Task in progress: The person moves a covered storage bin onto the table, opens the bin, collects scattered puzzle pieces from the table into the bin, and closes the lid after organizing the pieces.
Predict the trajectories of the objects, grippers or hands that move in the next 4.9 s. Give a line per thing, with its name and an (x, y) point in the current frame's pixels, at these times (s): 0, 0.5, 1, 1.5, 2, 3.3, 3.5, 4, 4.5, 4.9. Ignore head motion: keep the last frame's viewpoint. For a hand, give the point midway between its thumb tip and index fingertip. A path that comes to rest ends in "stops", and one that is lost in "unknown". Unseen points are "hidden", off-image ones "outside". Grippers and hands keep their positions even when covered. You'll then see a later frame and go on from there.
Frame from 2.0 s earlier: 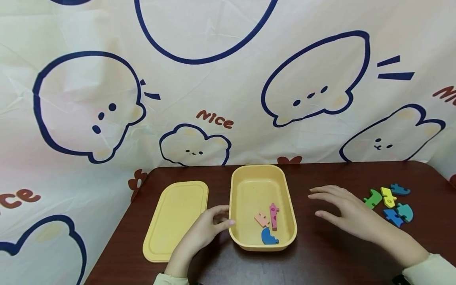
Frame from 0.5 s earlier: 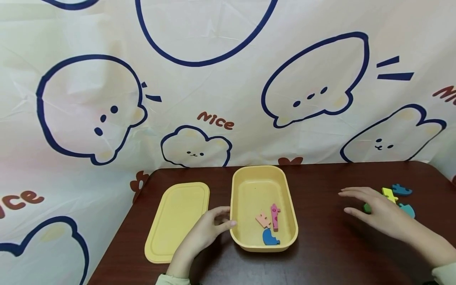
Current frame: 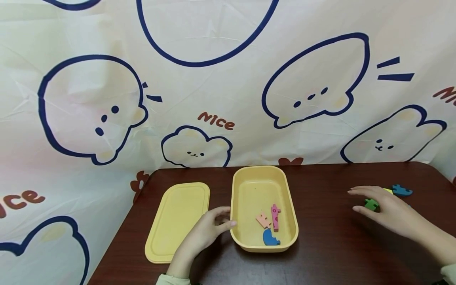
right hand: (345, 200) (351, 198) (355, 199) (359, 200) (359, 198) (357, 200) (357, 201) (358, 200) (357, 198) (355, 197)

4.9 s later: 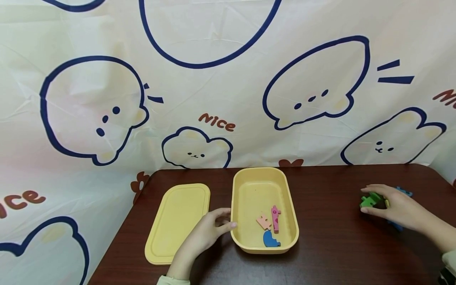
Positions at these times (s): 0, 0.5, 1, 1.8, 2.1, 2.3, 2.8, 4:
green puzzle piece: (370, 200) (368, 200) (360, 199) (342, 200) (335, 200) (330, 200) (324, 199) (300, 199)
right hand: (355, 199) (352, 200) (347, 200) (330, 202) (324, 203) (320, 204) (314, 204) (291, 204)

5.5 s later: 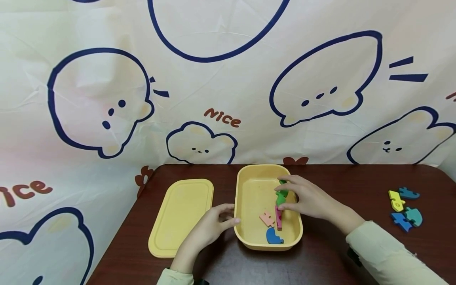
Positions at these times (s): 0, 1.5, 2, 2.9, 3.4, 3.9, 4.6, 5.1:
right hand: (272, 200) (268, 196) (270, 194) (281, 193) (292, 197) (313, 199) (354, 209) (374, 216)

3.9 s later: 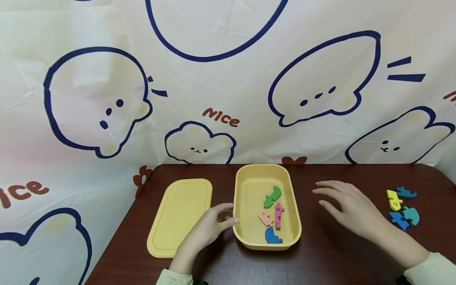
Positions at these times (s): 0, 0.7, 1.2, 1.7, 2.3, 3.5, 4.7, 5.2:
blue puzzle piece: (400, 220) (400, 220) (400, 220) (400, 220) (399, 221) (399, 220) (390, 221) (373, 219)
right hand: (312, 198) (352, 209) (372, 215) (385, 220) (391, 223) (391, 223) (379, 224) (361, 221)

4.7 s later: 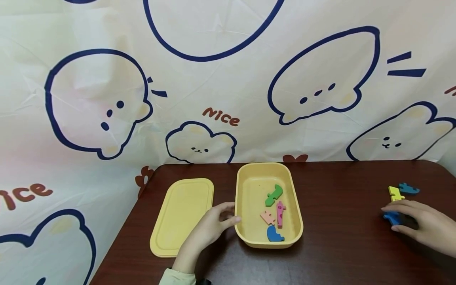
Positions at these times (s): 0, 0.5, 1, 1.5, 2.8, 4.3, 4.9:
blue puzzle piece: (392, 218) (375, 215) (363, 207) (349, 209) (315, 201) (284, 201) (279, 202)
right hand: (381, 221) (363, 218) (352, 208) (339, 209) (307, 202) (276, 204) (270, 205)

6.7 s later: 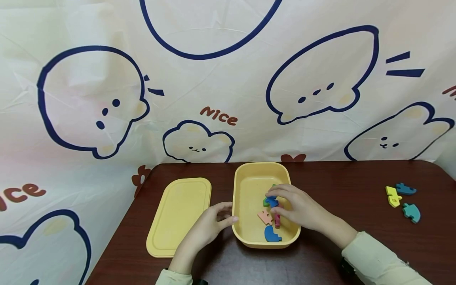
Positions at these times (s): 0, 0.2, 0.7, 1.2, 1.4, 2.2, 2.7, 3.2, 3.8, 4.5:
right hand: (264, 204) (265, 204) (266, 202) (270, 201) (275, 201) (300, 193) (311, 190) (326, 190) (340, 192) (357, 193)

